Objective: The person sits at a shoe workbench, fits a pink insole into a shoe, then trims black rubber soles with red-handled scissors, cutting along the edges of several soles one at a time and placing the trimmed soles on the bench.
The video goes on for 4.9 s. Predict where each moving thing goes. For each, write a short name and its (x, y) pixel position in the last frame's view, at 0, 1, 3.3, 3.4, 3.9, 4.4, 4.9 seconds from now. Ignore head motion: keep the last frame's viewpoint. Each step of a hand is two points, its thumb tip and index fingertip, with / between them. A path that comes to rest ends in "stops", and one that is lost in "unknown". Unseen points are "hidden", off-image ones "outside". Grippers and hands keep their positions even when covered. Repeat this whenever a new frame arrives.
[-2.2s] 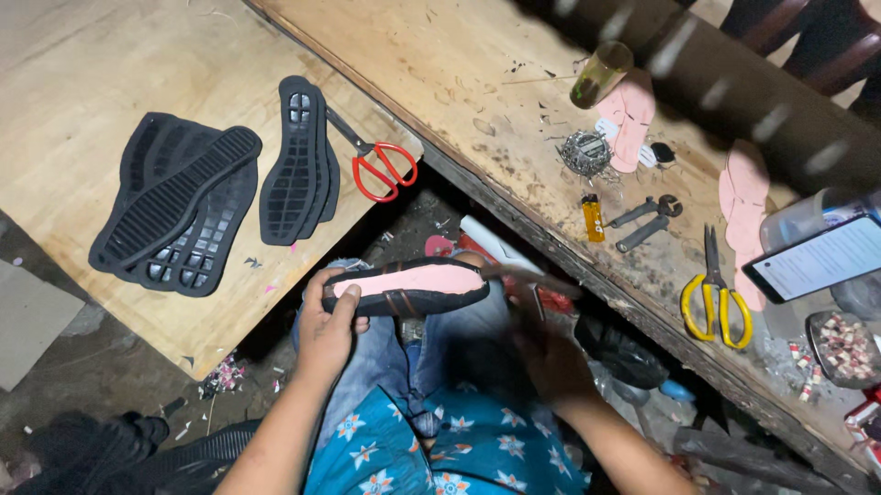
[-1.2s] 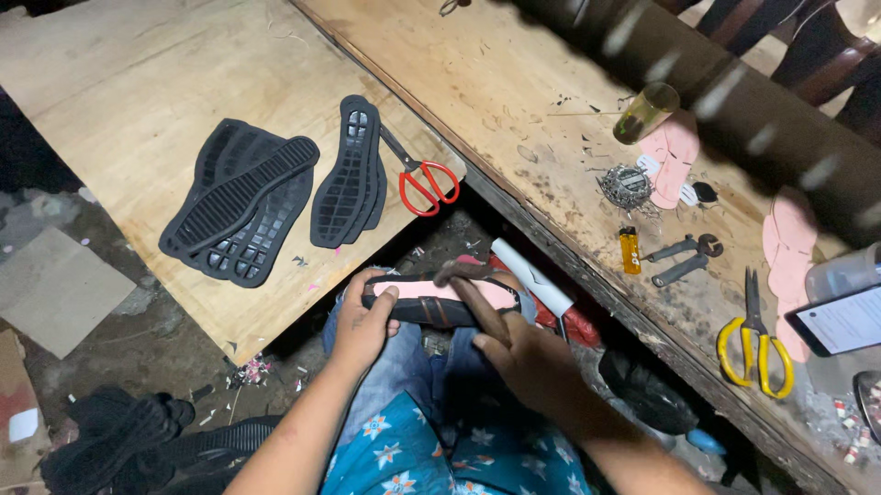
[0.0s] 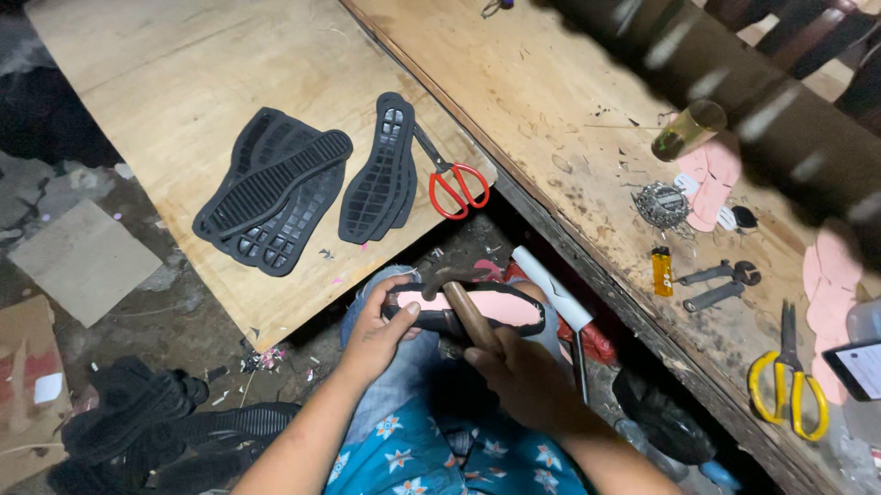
wooden-handled cobbler's hammer: (471, 318) (576, 196) (581, 205) stops
left hand: (415, 306)/(408, 276) (422, 325)/(411, 291) (467, 277)/(453, 267) (454, 282)/(443, 271) (437, 320)/(440, 306) (428, 316)/(426, 300) (386, 237)/(362, 189)
right hand: (473, 356)/(489, 356) (573, 229)/(596, 203) outside outside (862, 330)/(866, 319) (473, 236)/(477, 223) (448, 201)/(468, 190)

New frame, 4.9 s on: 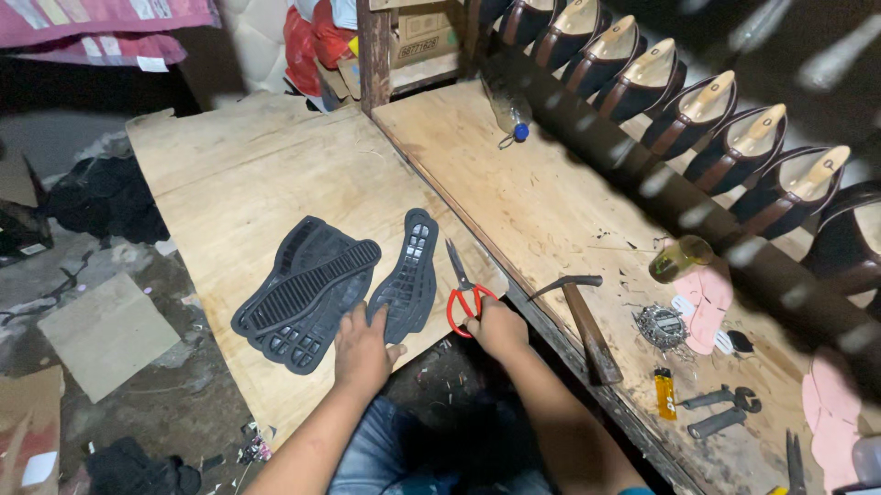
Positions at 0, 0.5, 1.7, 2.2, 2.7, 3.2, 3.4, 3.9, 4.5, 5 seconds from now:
red-handled scissors: (467, 292) (493, 398) (512, 405) (503, 398) (509, 386) (466, 395) (462, 397) (467, 408) stops
black ribbed rubber sole: (311, 286) (311, 286) (368, 312) (409, 325) (404, 341) (387, 356) (403, 363) (403, 368) (393, 375) (391, 379)
left hand: (405, 350)/(387, 305) (386, 346)/(375, 316) (369, 315)/(364, 285) (414, 332)/(413, 290) (403, 344)/(406, 295) (382, 356)/(387, 322) (390, 362)/(399, 316) (393, 364)/(402, 319) (388, 368)/(401, 339) (382, 371)/(399, 352)
right hand: (464, 317)/(482, 307) (458, 432)/(467, 430) (504, 438)/(506, 426) (497, 414)/(488, 421) (503, 421)/(500, 401) (481, 419)/(470, 417) (473, 433)/(465, 425) (472, 448)/(466, 426) (475, 458)/(467, 414) (480, 464)/(474, 415)

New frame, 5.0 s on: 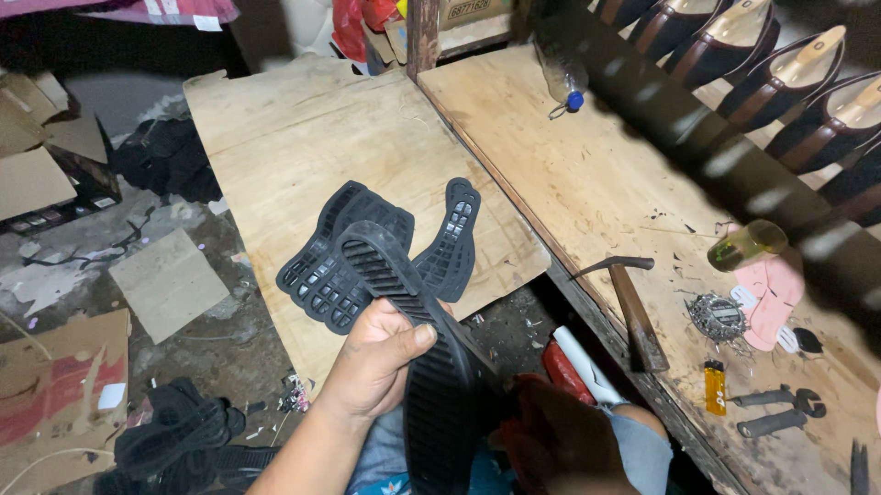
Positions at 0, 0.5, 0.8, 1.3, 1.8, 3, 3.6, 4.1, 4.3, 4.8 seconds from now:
red-handled scissors: (502, 384) (502, 384) (500, 381) (501, 383) (498, 380) (497, 357) (458, 325) (489, 321) (481, 335) (388, 363)
black ribbed rubber sole: (432, 344) (429, 345) (432, 342) (435, 347) (436, 349) (437, 344) (411, 328) (425, 339) (421, 354) (350, 416)
left hand: (429, 333)/(446, 317) (428, 331)/(440, 315) (428, 332)/(436, 304) (427, 339)/(438, 302) (424, 329)/(439, 289) (431, 318)/(445, 299) (394, 298)/(403, 270) (408, 309)/(415, 278) (401, 325)/(407, 290) (311, 384)/(306, 344)
right hand: (518, 435)/(513, 387) (509, 436)/(517, 405) (511, 432)/(515, 404) (509, 433)/(520, 386) (500, 433)/(516, 390) (494, 395)/(517, 381) (461, 362)/(476, 331) (476, 358)/(504, 321) (472, 373)/(491, 337) (397, 407)/(394, 358)

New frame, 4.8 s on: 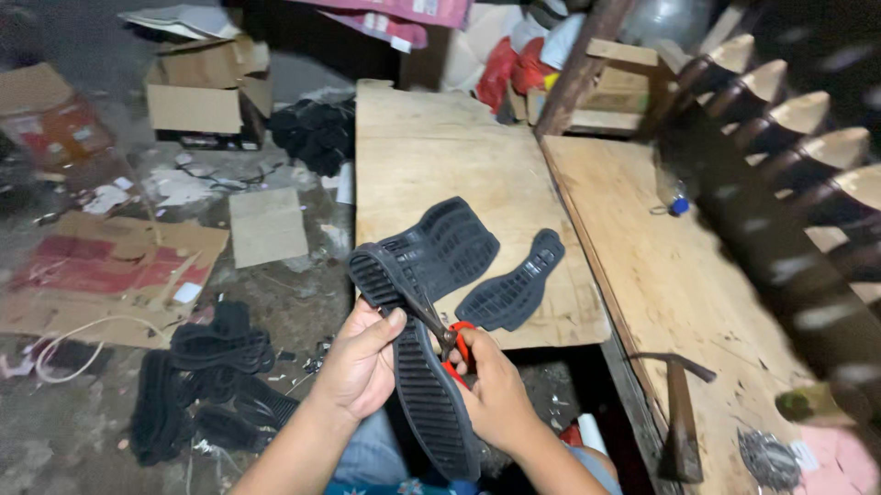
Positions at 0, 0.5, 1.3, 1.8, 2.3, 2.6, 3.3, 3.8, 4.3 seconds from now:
red-handled scissors: (450, 340) (415, 303) (405, 322) (431, 306) (476, 287) (470, 283) (464, 291) (470, 301) (510, 360)
black ribbed rubber sole: (416, 357) (380, 319) (337, 349) (370, 326) (434, 278) (432, 267) (422, 269) (428, 274) (473, 330)
left hand: (399, 317)/(405, 288) (363, 272)/(367, 251) (324, 304)/(333, 282) (358, 281)/(366, 270) (425, 240)/(439, 229) (428, 231)/(447, 223) (417, 235)/(439, 221) (424, 240)/(450, 242) (479, 289)/(492, 290)
right hand: (443, 378)/(456, 338) (412, 339)/(425, 300) (393, 344)/(403, 317) (420, 342)/(440, 302) (468, 318)/(485, 281) (470, 315)/(479, 282) (467, 319)/(473, 291) (471, 329)/(477, 303) (496, 389)/(518, 365)

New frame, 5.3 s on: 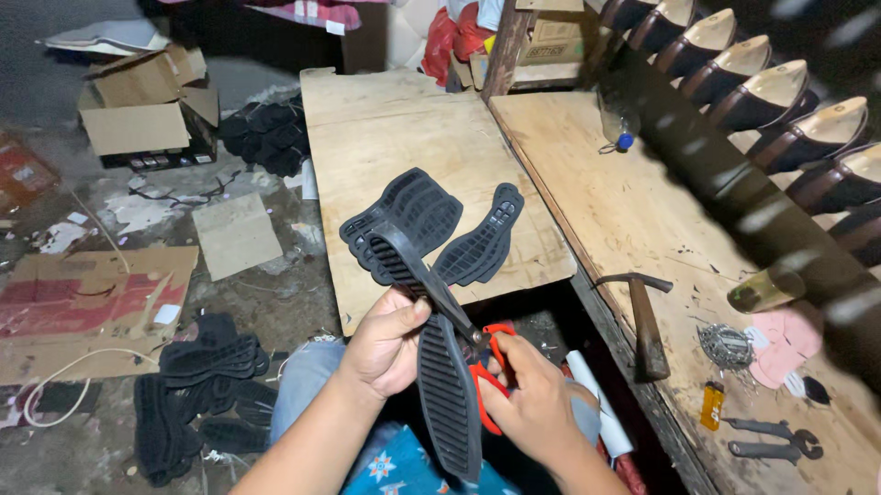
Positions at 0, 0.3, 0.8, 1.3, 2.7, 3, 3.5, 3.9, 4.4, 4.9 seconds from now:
red-handled scissors: (480, 342) (468, 343) (445, 333) (456, 335) (450, 341) (451, 338) (457, 341) (458, 341) (468, 340) (460, 345)
black ribbed rubber sole: (434, 344) (422, 340) (402, 330) (410, 324) (404, 340) (410, 337) (413, 338) (415, 338) (407, 323) (411, 326)
left hand: (423, 300)/(444, 291) (410, 305)/(428, 292) (387, 292)/(407, 291) (390, 290)/(408, 275) (386, 296)/(399, 279) (393, 302)/(410, 286) (396, 304)/(412, 288) (399, 303)/(415, 288) (388, 293)/(399, 275) (383, 292)/(398, 277)
right hand: (475, 380)/(492, 339) (465, 385)/(484, 340) (443, 371)/(458, 339) (455, 365)/(464, 336) (438, 369)/(455, 337) (440, 367)/(456, 338) (447, 368)/(458, 340) (447, 370)/(462, 337) (455, 375)/(468, 347) (458, 371)/(462, 348)

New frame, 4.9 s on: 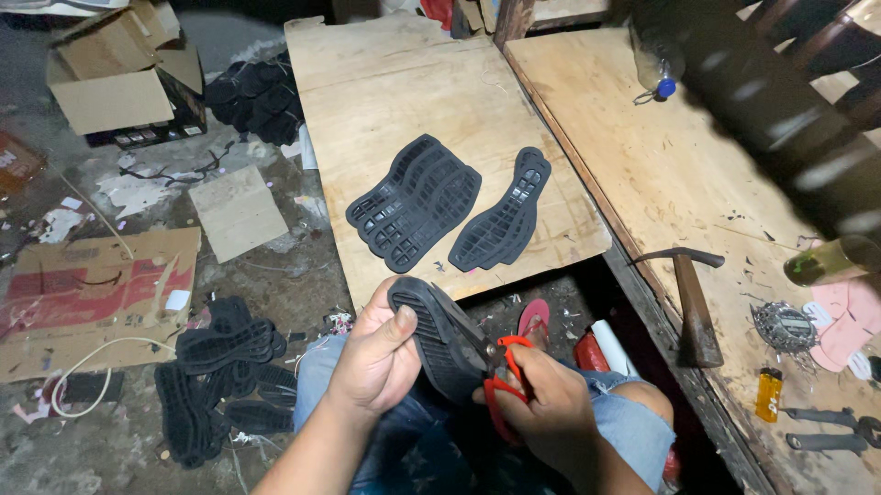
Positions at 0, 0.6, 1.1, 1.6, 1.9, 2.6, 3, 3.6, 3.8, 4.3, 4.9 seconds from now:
red-handled scissors: (496, 356) (512, 360) (525, 376) (575, 392) (624, 398) (750, 455) (749, 494) (746, 402) (738, 400) (678, 391) (667, 391)
black ribbed rubber sole: (440, 346) (429, 339) (432, 346) (484, 344) (550, 342) (672, 361) (669, 405) (675, 363) (672, 324) (620, 254) (611, 237)
left hand: (406, 310)/(422, 287) (422, 322)/(430, 297) (434, 334)/(446, 310) (489, 337)/(502, 318) (548, 336)/(561, 321) (673, 364)/(696, 355) (684, 397)/(702, 392) (689, 383)/(707, 356) (679, 343)/(688, 326) (625, 285)/(628, 258) (625, 280)/(629, 229)
right hand: (495, 387)/(498, 360) (519, 394)/(524, 366) (528, 415)/(538, 381) (577, 431)/(588, 416) (620, 432)/(650, 424) (732, 489)/(737, 480) outside (684, 418)/(716, 395) (697, 422)/(707, 397) (657, 434)/(706, 434) (661, 437)/(694, 428)

